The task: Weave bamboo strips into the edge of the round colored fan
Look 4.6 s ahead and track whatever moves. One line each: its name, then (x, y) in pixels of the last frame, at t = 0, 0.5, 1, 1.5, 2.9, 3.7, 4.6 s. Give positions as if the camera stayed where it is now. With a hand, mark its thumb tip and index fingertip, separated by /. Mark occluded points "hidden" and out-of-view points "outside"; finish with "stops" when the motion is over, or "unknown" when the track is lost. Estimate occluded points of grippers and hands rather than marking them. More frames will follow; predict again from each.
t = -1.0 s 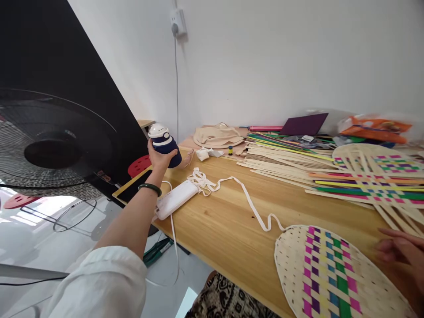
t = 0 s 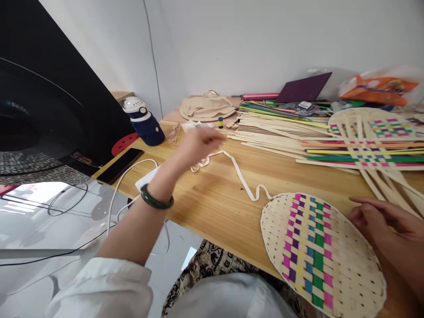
left hand: (215, 141)/(219, 140) (241, 213)/(244, 194) (244, 214)/(241, 192) (236, 223)/(234, 199) (212, 254)/(228, 247) (211, 252)/(216, 245) (262, 209)/(260, 210)
right hand: (364, 208)/(352, 204) (374, 213)/(357, 202) (366, 213)/(352, 202) (364, 212)/(351, 201) (362, 212)/(349, 202) (361, 212)/(348, 201) (334, 202)/(326, 197)

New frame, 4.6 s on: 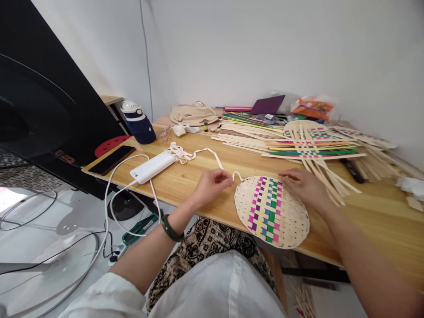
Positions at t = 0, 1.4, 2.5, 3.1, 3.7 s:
left hand: (233, 180)/(232, 181) (232, 154)/(232, 155) (228, 152)/(227, 153) (239, 157)/(240, 159) (310, 235)/(300, 233)
right hand: (282, 178)/(278, 176) (337, 197)/(333, 197) (363, 196)/(358, 194) unknown

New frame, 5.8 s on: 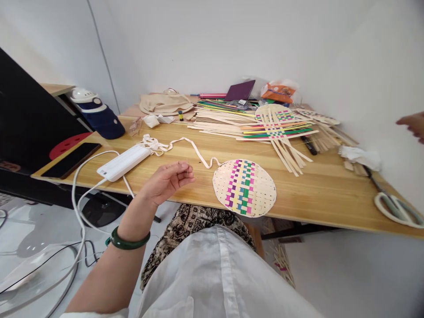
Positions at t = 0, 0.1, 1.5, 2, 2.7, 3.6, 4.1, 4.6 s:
left hand: (189, 167)/(190, 168) (190, 169)/(191, 170) (201, 180)/(201, 182) (209, 188)/(209, 190) (209, 187)/(210, 191) (220, 200)/(220, 200) (219, 197)/(219, 198) (219, 196)/(219, 199)

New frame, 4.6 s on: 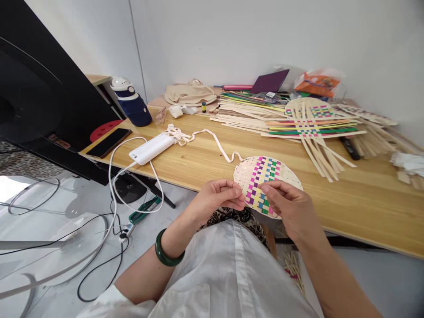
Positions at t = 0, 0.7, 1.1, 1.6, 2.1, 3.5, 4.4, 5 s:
left hand: (244, 191)/(242, 194) (251, 194)/(246, 183) (252, 197)/(257, 195) (254, 202)/(258, 204) (252, 197)/(253, 200) (254, 198)/(256, 193) (256, 204)/(256, 200) (259, 201)/(257, 197)
right hand: (261, 185)/(260, 189) (259, 192)/(259, 200) (256, 196)/(255, 204) (255, 200)/(253, 209) (254, 199)/(251, 201) (257, 188)/(257, 190) (251, 191)/(252, 196) (257, 186)/(255, 191)

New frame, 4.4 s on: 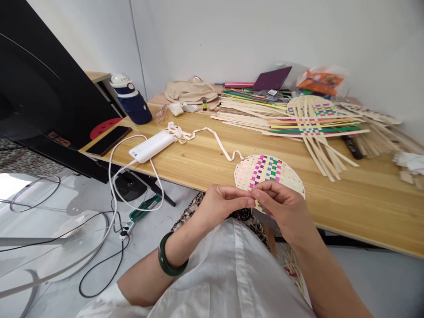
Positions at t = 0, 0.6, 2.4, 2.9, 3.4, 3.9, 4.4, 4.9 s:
clear pink-framed eyeglasses: (162, 113) (162, 113) hidden (192, 78) (231, 135) (225, 145) (231, 151) (239, 169)
left hand: (258, 203)/(257, 199) (260, 199)/(258, 196) (163, 103)/(157, 103) (190, 84)/(194, 89) (227, 140)/(230, 140) (219, 150)/(223, 149) (225, 155)/(228, 153) (240, 166)/(247, 172)

